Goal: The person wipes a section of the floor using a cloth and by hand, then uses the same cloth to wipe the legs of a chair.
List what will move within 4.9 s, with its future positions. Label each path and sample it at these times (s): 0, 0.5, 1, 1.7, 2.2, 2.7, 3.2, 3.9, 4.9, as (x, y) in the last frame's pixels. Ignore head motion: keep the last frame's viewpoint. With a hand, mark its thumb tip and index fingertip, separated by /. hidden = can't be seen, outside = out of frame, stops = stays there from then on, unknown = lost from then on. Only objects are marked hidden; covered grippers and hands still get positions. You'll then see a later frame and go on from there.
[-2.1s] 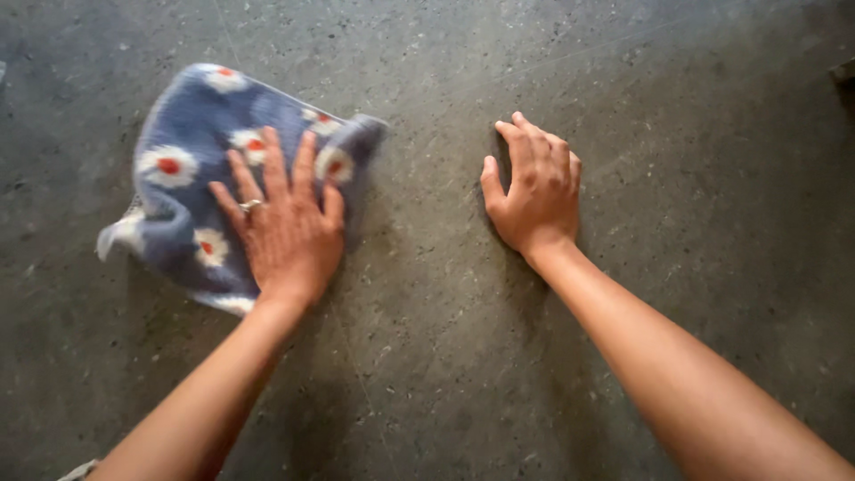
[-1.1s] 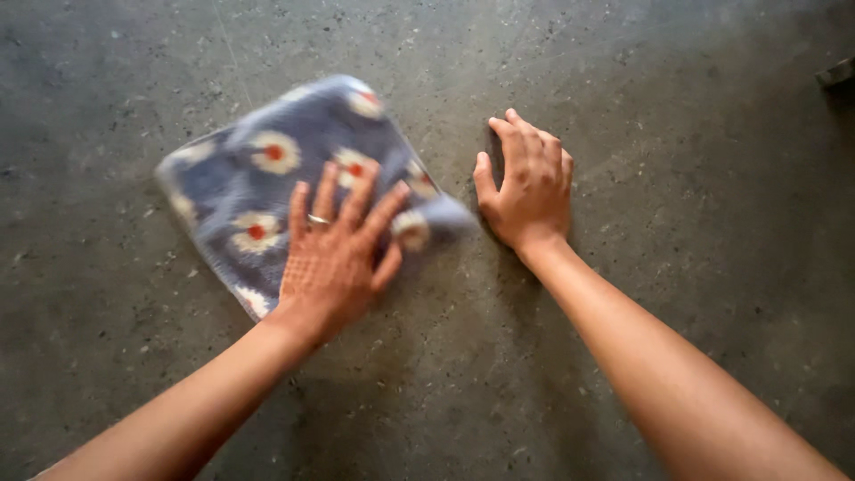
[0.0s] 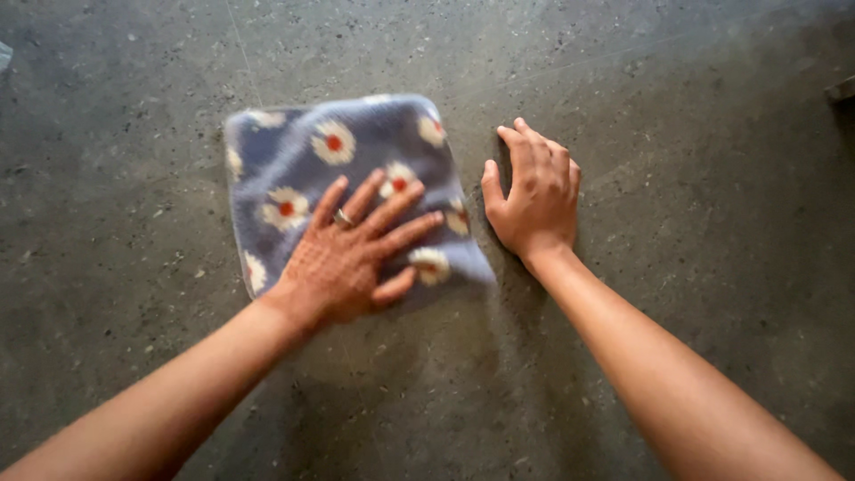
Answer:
blue cloth with daisy pattern: (350, 203) (362, 226) (249, 171) (330, 180) (382, 251) (267, 201) (331, 191) (399, 276) (474, 257)
left hand: (416, 272)/(433, 208) (442, 298)/(450, 230) (367, 203)/(347, 138) (401, 238)/(411, 185) (428, 331)/(460, 281) (380, 225)/(354, 168) (391, 259)/(411, 205) (442, 365)/(474, 313) (385, 251)/(397, 202)
right hand: (490, 167)/(505, 131) (489, 168)/(504, 131) (489, 168)/(504, 131) (490, 167)/(505, 132) (491, 168)/(507, 132) (492, 170)/(506, 134) (491, 169)/(506, 132) (490, 168)/(504, 132) (423, 190)/(431, 142)

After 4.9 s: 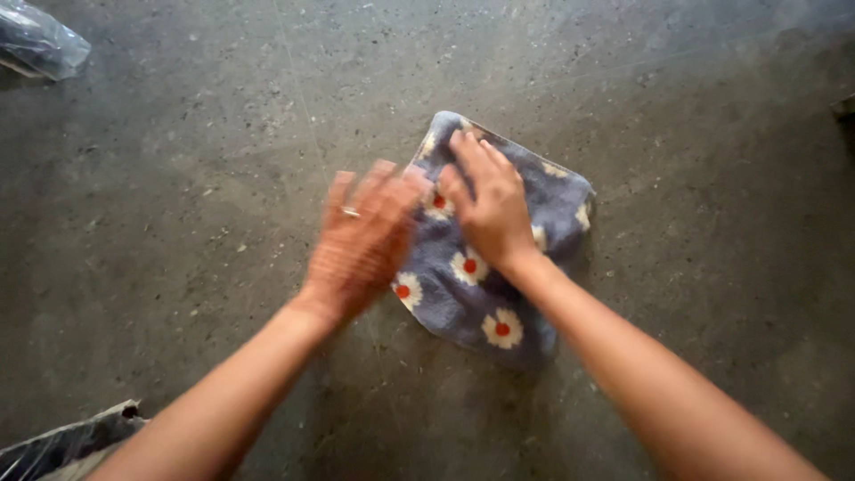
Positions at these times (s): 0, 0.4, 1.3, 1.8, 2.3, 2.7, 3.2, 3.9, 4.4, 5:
blue cloth with daisy pattern: (488, 240) (553, 231) (586, 249) (409, 273) (537, 209) (511, 244) (420, 266) (483, 215) (423, 224) (271, 180)
left hand: (406, 230)/(421, 184) (298, 211)/(282, 162) (296, 205)/(281, 157) (299, 205)/(284, 157) (302, 206)/(287, 157) (302, 206)/(287, 157) (300, 208)/(286, 161) (298, 204)/(281, 156) (467, 248)/(474, 195) (333, 176)/(303, 132)
right hand: (445, 174)/(456, 132) (530, 168)/(552, 141) (551, 193)/(557, 163) (356, 254)/(367, 202) (488, 171)/(498, 147) (469, 202)/(496, 171) (375, 274)/(368, 236) (451, 179)/(463, 166) (488, 159)/(495, 132) (511, 166)/(525, 136)

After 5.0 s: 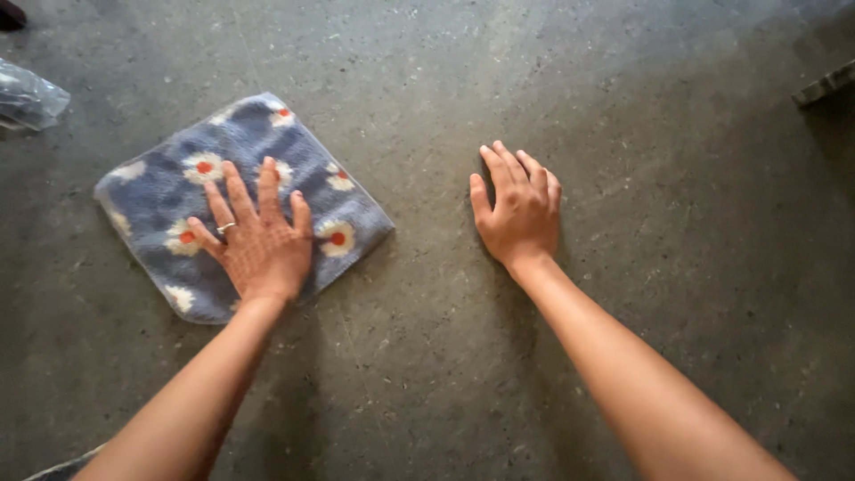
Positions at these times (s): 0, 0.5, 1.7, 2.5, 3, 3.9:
blue cloth with daisy pattern: (243, 210) (367, 226) (321, 213) (378, 287) (306, 219) (588, 204)
left hand: (305, 202)/(273, 162) (404, 254)/(416, 205) (362, 248)/(370, 193) (389, 336)/(433, 296) (366, 219)/(335, 173) (284, 204)/(258, 156)
right hand: (477, 180)/(489, 150) (479, 184)/(486, 151) (481, 186)/(489, 152) (481, 189)/(488, 155) (486, 179)/(493, 153) (568, 166)/(595, 146)

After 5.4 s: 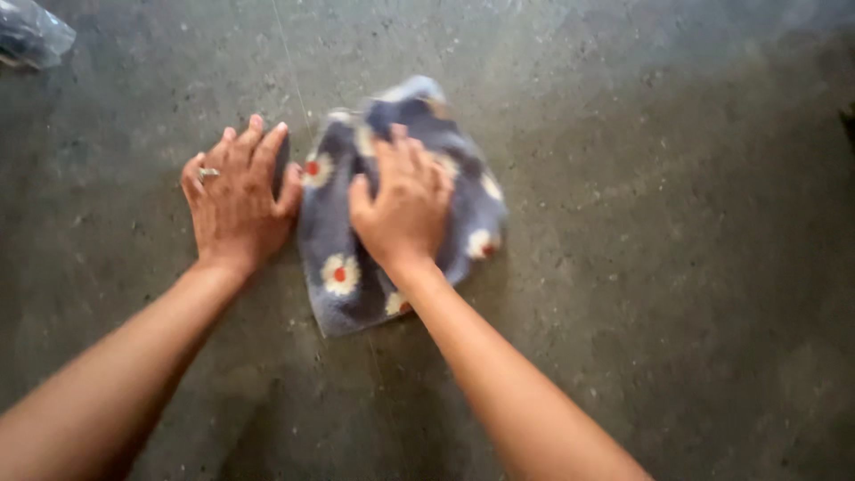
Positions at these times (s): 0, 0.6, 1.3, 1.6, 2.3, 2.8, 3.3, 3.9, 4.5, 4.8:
blue cloth with daisy pattern: (397, 207) (361, 192) (367, 245) (339, 157) (343, 181) (414, 261) (351, 179) (407, 205) (415, 221) (461, 214)
left hand: (290, 169)/(273, 128) (415, 222)/(427, 172) (413, 310)/(441, 245) (427, 188)/(415, 129) (422, 217)/(416, 158) (462, 314)/(483, 259) (424, 189)/(404, 135) (461, 265)/(481, 211) (493, 247)/(482, 190) (509, 214)/(505, 163)
right hand: (367, 182)/(387, 145) (563, 162)/(582, 137) (546, 180)/(569, 153) (548, 185)/(571, 159) (545, 191)/(567, 165) (547, 192)/(570, 166) (552, 192)/(577, 168) (554, 193)/(579, 167) (546, 186)/(573, 160) (534, 198)/(562, 161)

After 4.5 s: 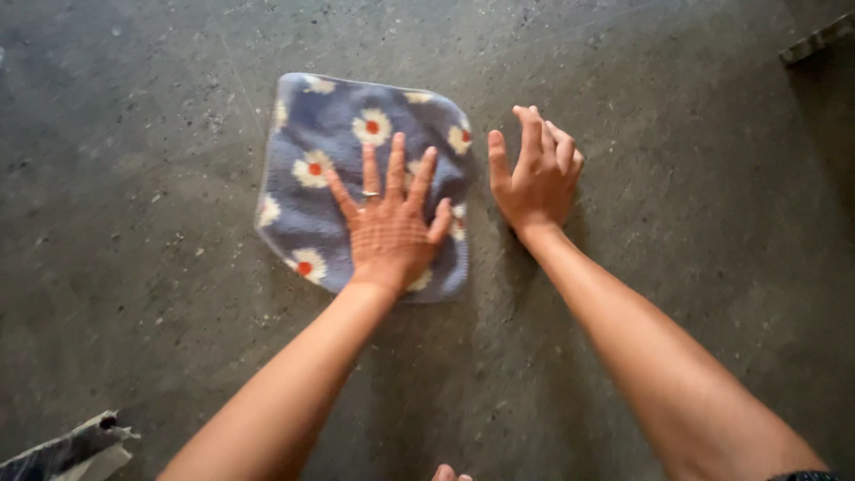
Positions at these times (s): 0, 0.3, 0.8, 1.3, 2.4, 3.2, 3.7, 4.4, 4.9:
blue cloth with daisy pattern: (367, 187) (413, 176) (401, 179) (544, 182) (538, 178) (346, 177) (247, 137) (331, 194) (307, 193)
left hand: (448, 205)/(430, 149) (460, 171)/(451, 120) (287, 150)/(263, 108) (286, 153)/(265, 108) (288, 151)/(266, 104) (378, 141)/(356, 90) (296, 119)/(264, 75) (400, 217)/(383, 152) (369, 192)/(337, 141)
right hand: (495, 140)/(519, 111) (486, 153)/(509, 113) (377, 165)/(396, 116) (534, 152)/(541, 122) (522, 153)/(541, 124) (482, 126)/(499, 98) (498, 133)/(516, 103) (499, 139)/(514, 108) (496, 140)/(511, 110)

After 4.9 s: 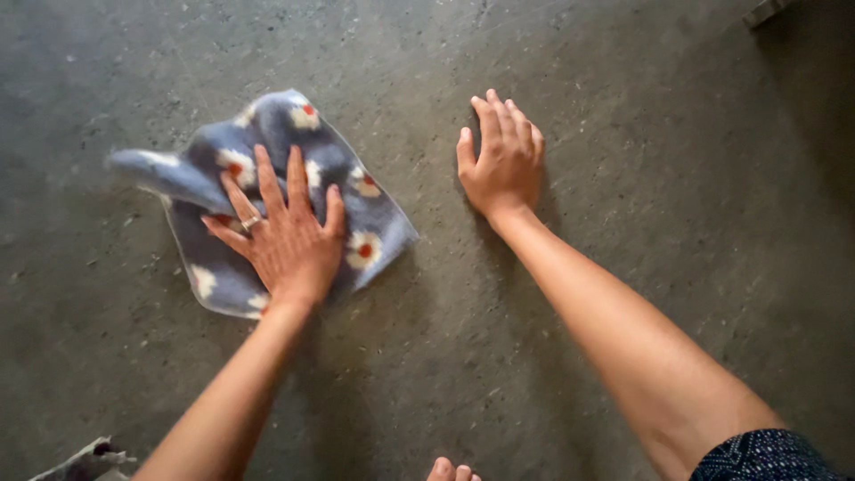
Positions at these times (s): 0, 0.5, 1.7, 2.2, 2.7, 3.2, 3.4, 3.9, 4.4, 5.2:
blue cloth with daisy pattern: (281, 207) (274, 208) (389, 196) (506, 173) (373, 224) (443, 179) (407, 179) (312, 199) (305, 221) (338, 184)
left hand: (343, 199)/(305, 151) (334, 227)/(329, 170) (250, 179)/(217, 142) (258, 186)/(221, 145) (263, 189)/(229, 149) (265, 183)/(230, 144) (332, 173)/(292, 124) (325, 201)/(305, 149) (349, 277)/(337, 195) (376, 231)/(369, 169)
right hand: (468, 132)/(480, 100) (466, 134)/(480, 100) (386, 162)/(389, 109) (461, 150)/(474, 108) (319, 215)/(336, 168) (399, 168)/(411, 130) (358, 169)/(369, 125) (432, 140)/(441, 106) (441, 144)/(449, 117) (446, 148)/(449, 117)

